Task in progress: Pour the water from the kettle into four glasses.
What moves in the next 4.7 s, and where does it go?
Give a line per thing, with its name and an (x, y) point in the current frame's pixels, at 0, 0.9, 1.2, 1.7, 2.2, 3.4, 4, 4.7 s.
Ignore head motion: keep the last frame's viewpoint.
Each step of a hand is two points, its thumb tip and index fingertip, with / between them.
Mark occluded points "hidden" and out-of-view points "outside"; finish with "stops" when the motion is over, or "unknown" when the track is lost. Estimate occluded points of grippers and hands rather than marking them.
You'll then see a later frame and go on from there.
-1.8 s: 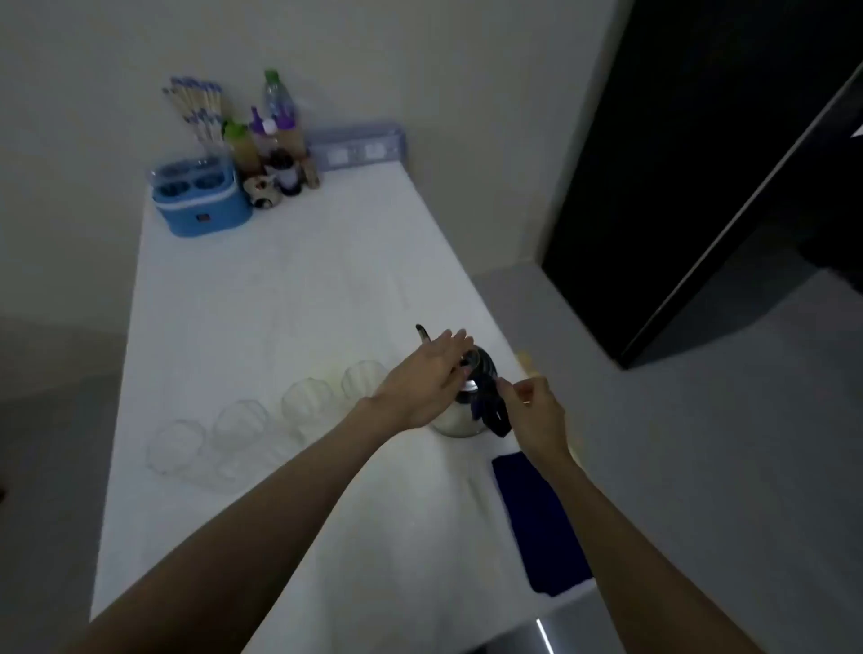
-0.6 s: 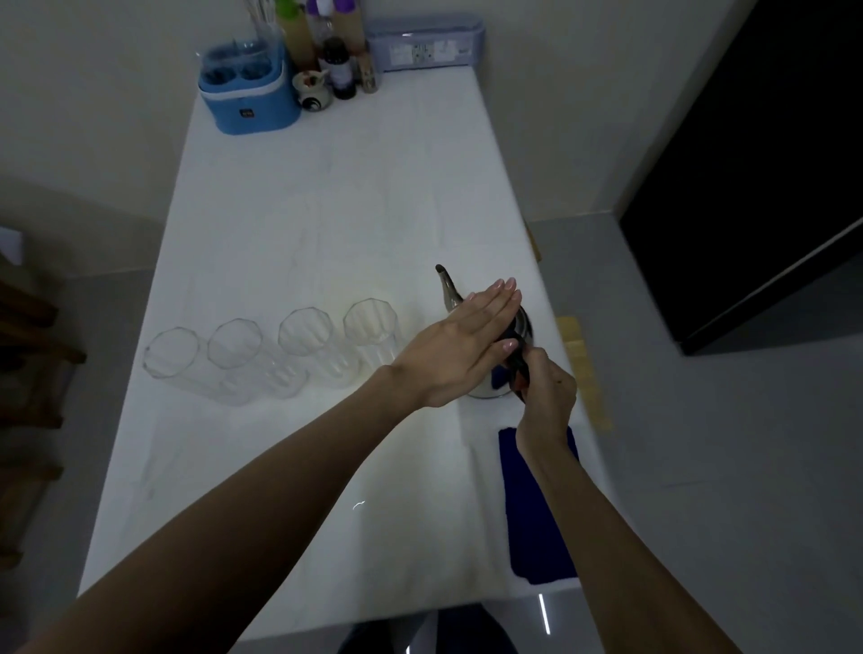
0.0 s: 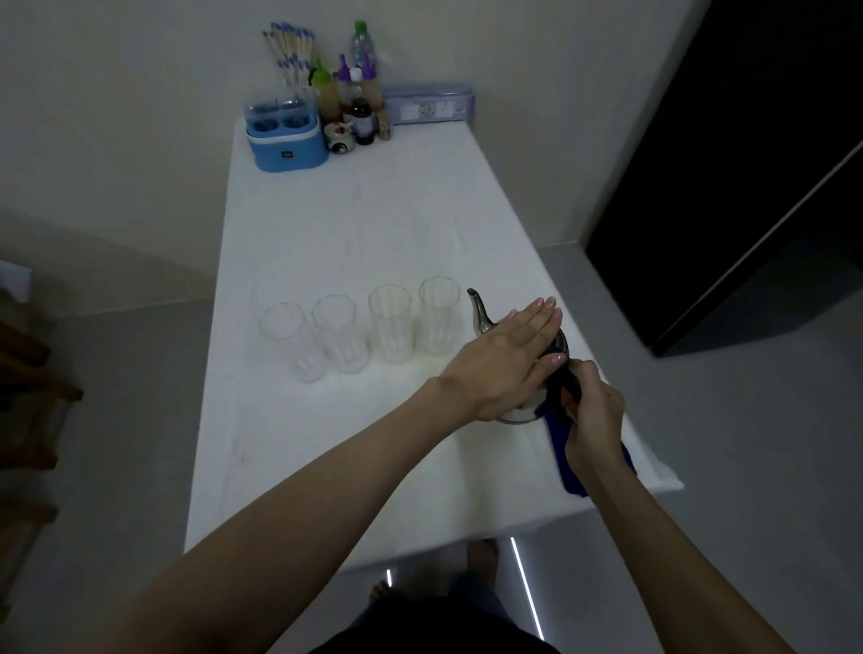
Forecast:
stainless steel gooseneck kettle: (523, 369) (334, 383) (341, 387) (353, 389) (359, 383) (363, 381) (360, 378) (356, 378)
left hand: (553, 356)/(553, 310) (346, 344)/(351, 298) (339, 340)/(346, 300) (347, 341)/(349, 300) (351, 331)/(351, 289) (351, 334)/(349, 292) stops
right hand: (564, 365)/(553, 377) (374, 347)/(381, 377) (371, 336)/(375, 374) (377, 333)/(379, 371) (379, 320)/(382, 359) (378, 316)/(385, 354) (373, 313)/(379, 349) (367, 316)/(374, 350)

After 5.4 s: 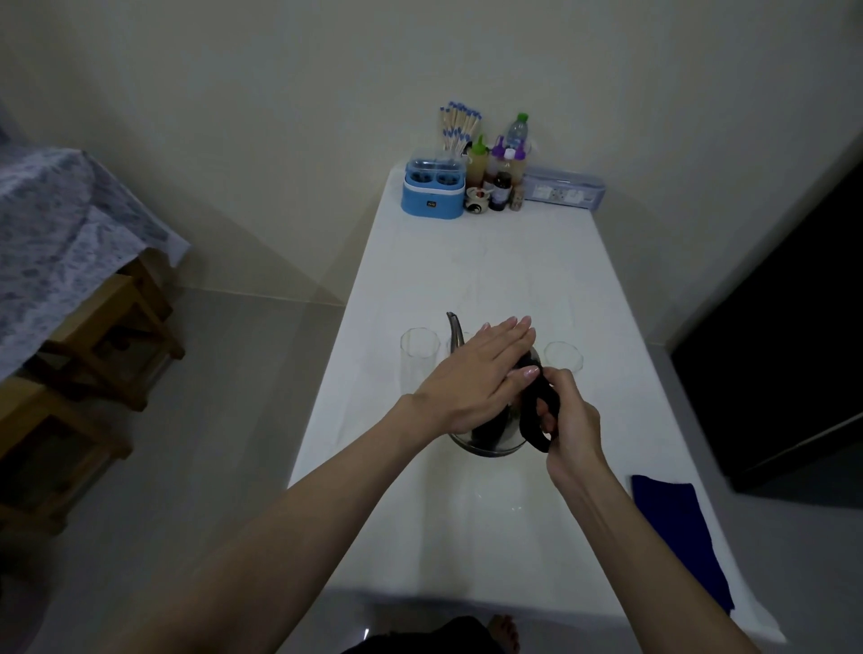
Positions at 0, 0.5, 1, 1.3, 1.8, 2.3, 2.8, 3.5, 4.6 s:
stainless steel gooseneck kettle: (491, 399) (540, 413) (561, 416) (567, 413) (577, 411) (584, 410) (585, 408) (580, 406) (571, 406)
left hand: (531, 368)/(529, 329) (549, 372)/(541, 333) (558, 373)/(551, 336) (565, 371)/(555, 333) (570, 367)/(559, 328) (577, 366)/(564, 327) (577, 365)/(563, 325) (572, 364)/(557, 325) (568, 364)/(556, 326)
right hand: (540, 373)/(541, 395) (566, 360)/(566, 395) (577, 352)/(572, 391) (583, 349)/(581, 388) (591, 343)/(587, 383) (596, 341)/(593, 383) (595, 339)/(593, 382) (588, 338)/(587, 378) (583, 342)/(582, 382)

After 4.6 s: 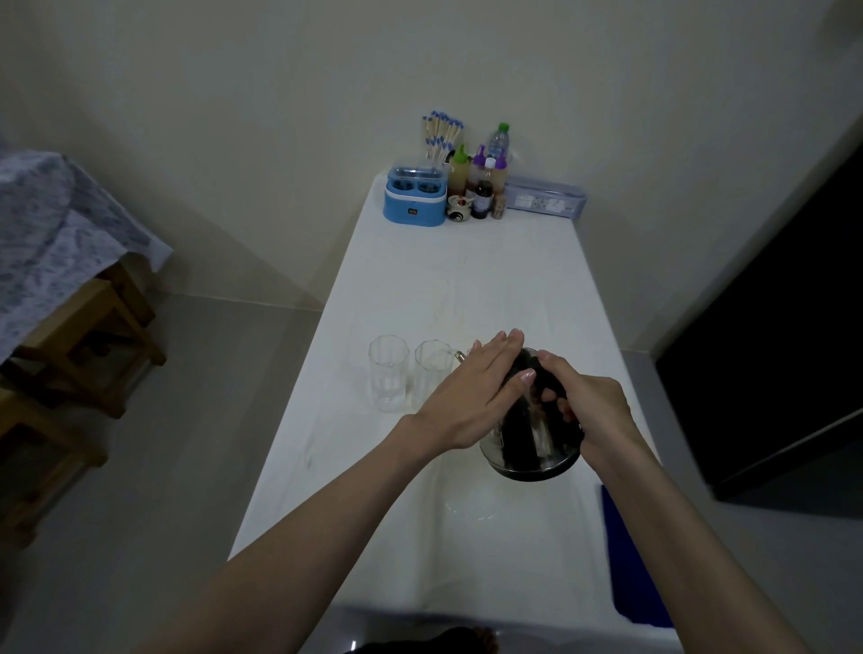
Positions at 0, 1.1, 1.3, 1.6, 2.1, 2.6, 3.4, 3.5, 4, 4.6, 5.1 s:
stainless steel gooseneck kettle: (527, 415) (587, 417) (596, 415) (602, 411) (603, 408) (608, 406) (607, 405) (606, 406) (608, 405) (610, 404) (590, 423)
left hand: (525, 373)/(516, 335) (579, 374)/(565, 337) (582, 374)/(566, 336) (583, 368)/(567, 332) (589, 365)/(571, 328) (593, 362)/(575, 326) (592, 361)/(574, 325) (593, 361)/(575, 325) (595, 360)/(576, 325) (595, 358)/(578, 323) (604, 382)/(591, 342)
right hand: (539, 350)/(539, 390) (593, 349)/(591, 388) (595, 347)/(595, 387) (596, 341)/(597, 383) (601, 336)/(601, 383) (611, 330)/(606, 379) (608, 330)/(606, 378) (609, 331)/(605, 378) (612, 330)/(605, 376) (615, 328)/(606, 375) (614, 363)/(612, 401)

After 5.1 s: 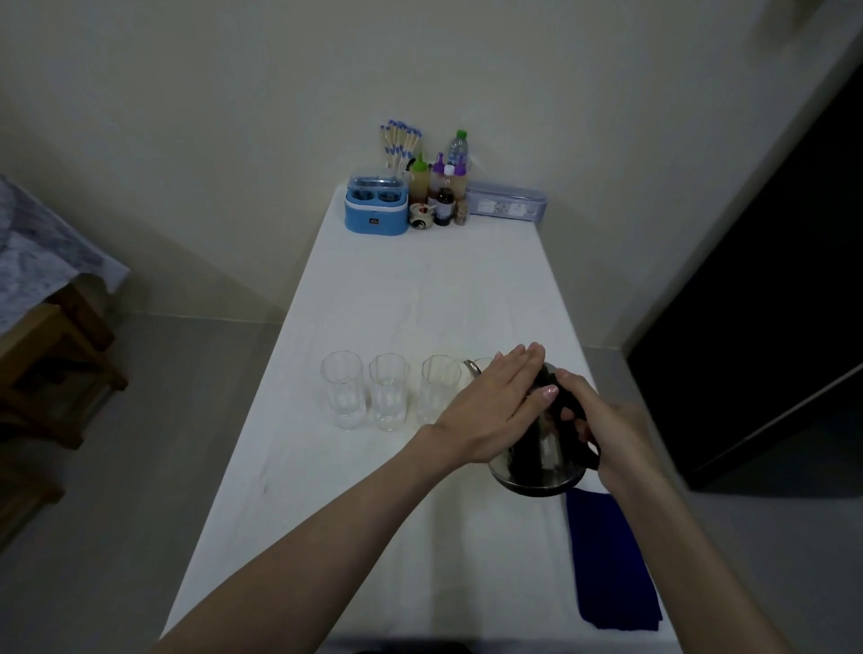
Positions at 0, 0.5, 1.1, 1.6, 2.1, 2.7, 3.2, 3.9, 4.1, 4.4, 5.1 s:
stainless steel gooseneck kettle: (537, 433) (562, 428) (602, 412) (604, 397) stops
left hand: (547, 391)/(537, 350) (583, 391)/(574, 348) (591, 377)/(567, 338) (590, 361)/(562, 328) stops
right hand: (556, 371)/(557, 409) (595, 380)/(592, 404) (597, 343)/(601, 376) (589, 331)/(602, 368) (588, 327)/(602, 368) stops

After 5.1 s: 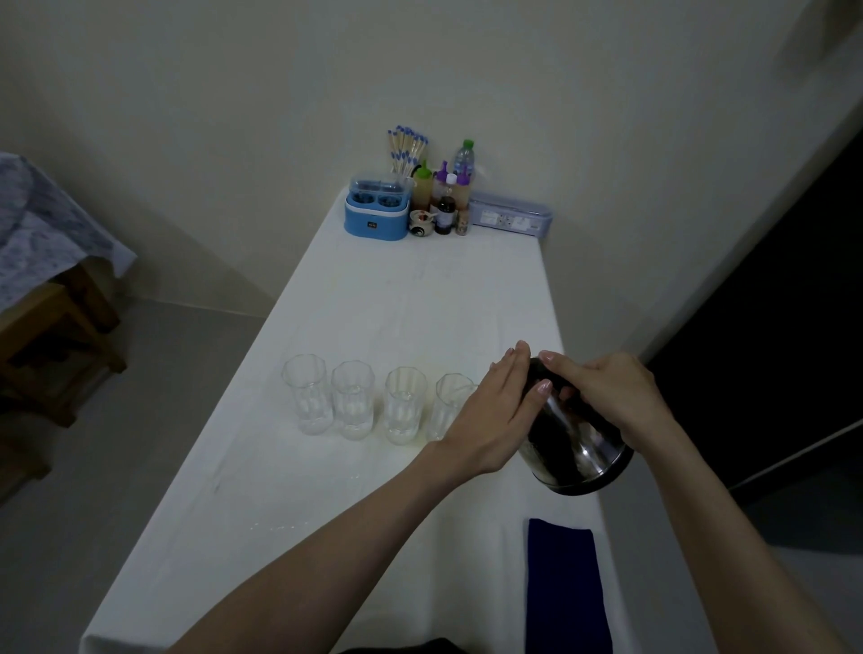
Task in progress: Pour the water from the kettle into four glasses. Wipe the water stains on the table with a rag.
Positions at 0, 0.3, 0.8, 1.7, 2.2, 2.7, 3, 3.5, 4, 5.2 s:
stainless steel gooseneck kettle: (568, 429) (567, 429) (554, 448) (549, 444) stops
dark blue rag: (566, 588) (566, 588) (566, 588) (566, 588) (566, 588) (569, 588) (491, 519) (498, 548) (410, 540) (353, 512)
left hand: (541, 383)/(522, 349) (540, 384)/(522, 348) (557, 408)/(550, 366) (582, 445)/(579, 402) (544, 489)/(540, 446) (430, 628)/(438, 584) (422, 634)/(428, 588) (390, 629)/(396, 585) (324, 615)/(326, 568) (221, 545)/(204, 514)
right hand: (543, 346)/(557, 396) (543, 348)/(557, 396) (570, 387)/(571, 423) (608, 431)/(584, 456) (574, 510)/(589, 513) (550, 578)/(556, 544) (476, 516)/(479, 485) (488, 541)/(484, 506) (400, 548)/(383, 518) (347, 521)/(331, 500)

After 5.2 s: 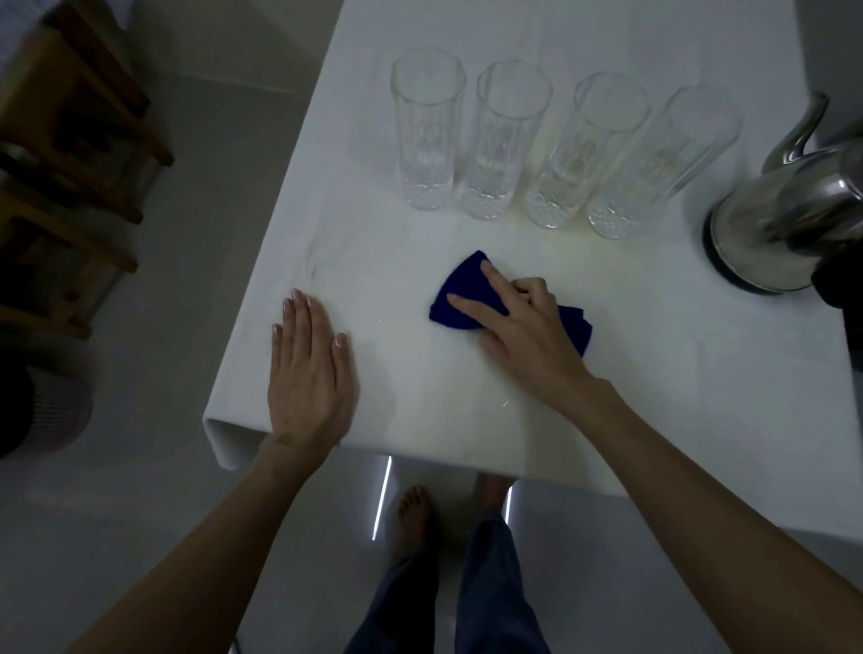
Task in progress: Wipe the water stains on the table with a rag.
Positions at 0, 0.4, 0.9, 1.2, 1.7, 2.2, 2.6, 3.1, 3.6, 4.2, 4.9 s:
dark blue rag: (508, 309) (525, 287) (457, 269) (408, 265) (383, 293) (408, 256) (388, 347) (510, 286) (491, 402) (427, 382) (498, 372)
left hand: (335, 339)/(304, 302) (333, 338)/(306, 304) (320, 344)/(295, 305) (311, 344)/(283, 309) (306, 343)/(279, 307) (307, 344)/(278, 308) (293, 344)/(271, 311) (299, 343)/(274, 309) (294, 344)/(271, 311) (298, 342)/(273, 309) (302, 342)/(274, 309)
right hand: (489, 321)/(462, 295) (501, 280)/(497, 247) (444, 274)/(425, 247) (405, 267)/(385, 242) (372, 315)/(342, 305) (398, 258)/(375, 228) (372, 365)/(350, 365) (493, 283)/(475, 250) (471, 416)/(443, 399) (403, 399)/(382, 377) (466, 376)/(449, 347)

